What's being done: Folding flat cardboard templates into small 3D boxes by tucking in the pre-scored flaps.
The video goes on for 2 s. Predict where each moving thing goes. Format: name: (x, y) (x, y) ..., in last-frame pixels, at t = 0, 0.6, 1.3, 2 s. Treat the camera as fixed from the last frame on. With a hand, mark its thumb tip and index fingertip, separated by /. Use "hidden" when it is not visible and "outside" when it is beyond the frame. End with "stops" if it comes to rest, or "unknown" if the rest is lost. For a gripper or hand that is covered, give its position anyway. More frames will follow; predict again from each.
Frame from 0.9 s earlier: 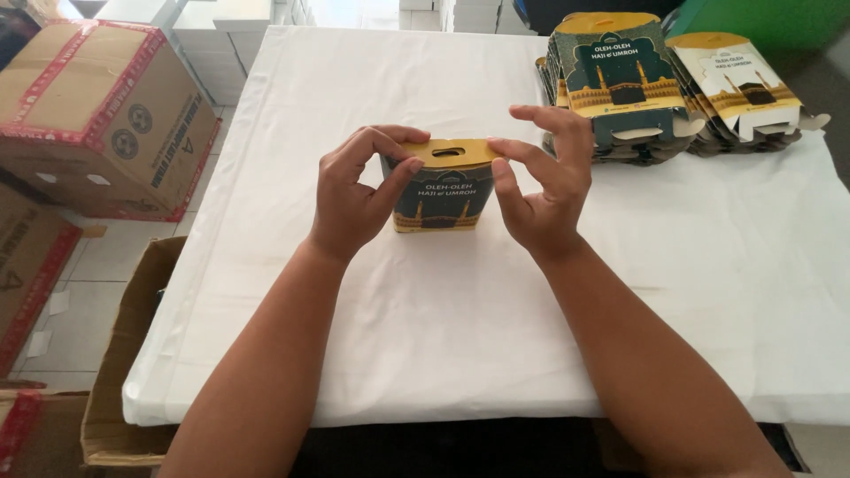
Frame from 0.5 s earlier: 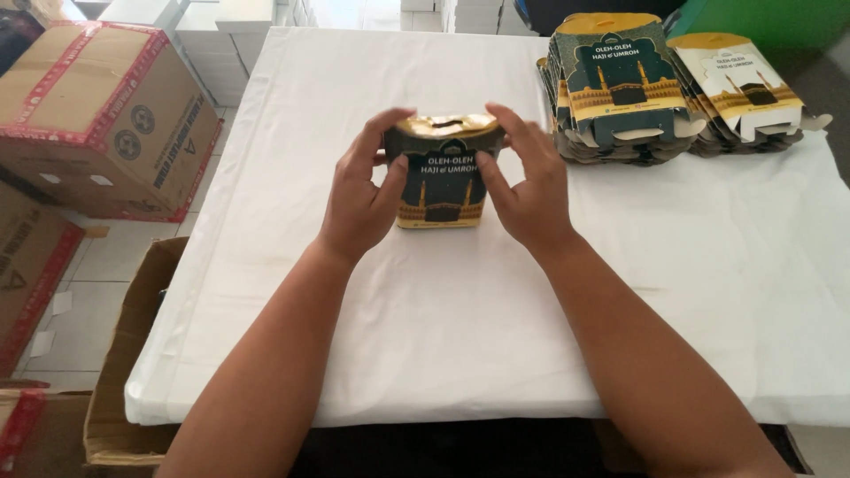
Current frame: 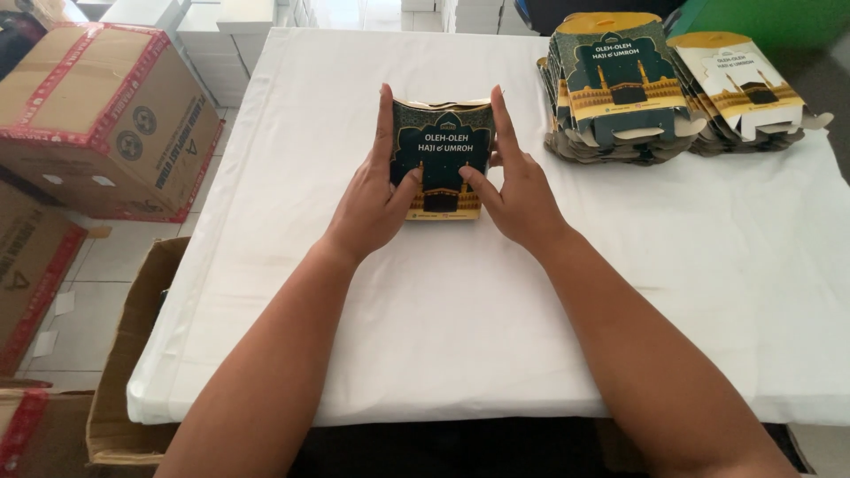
dark green and gold printed gift box: (442, 161) (422, 148) (50, 240) hidden
left hand: (415, 168)/(384, 88) (416, 193)/(377, 106) (49, 270)/(3, 247) (112, 233)/(104, 199)
right hand: (462, 166)/(498, 94) (439, 190)/(456, 176) (452, 209)/(450, 185) (455, 219)/(452, 185)

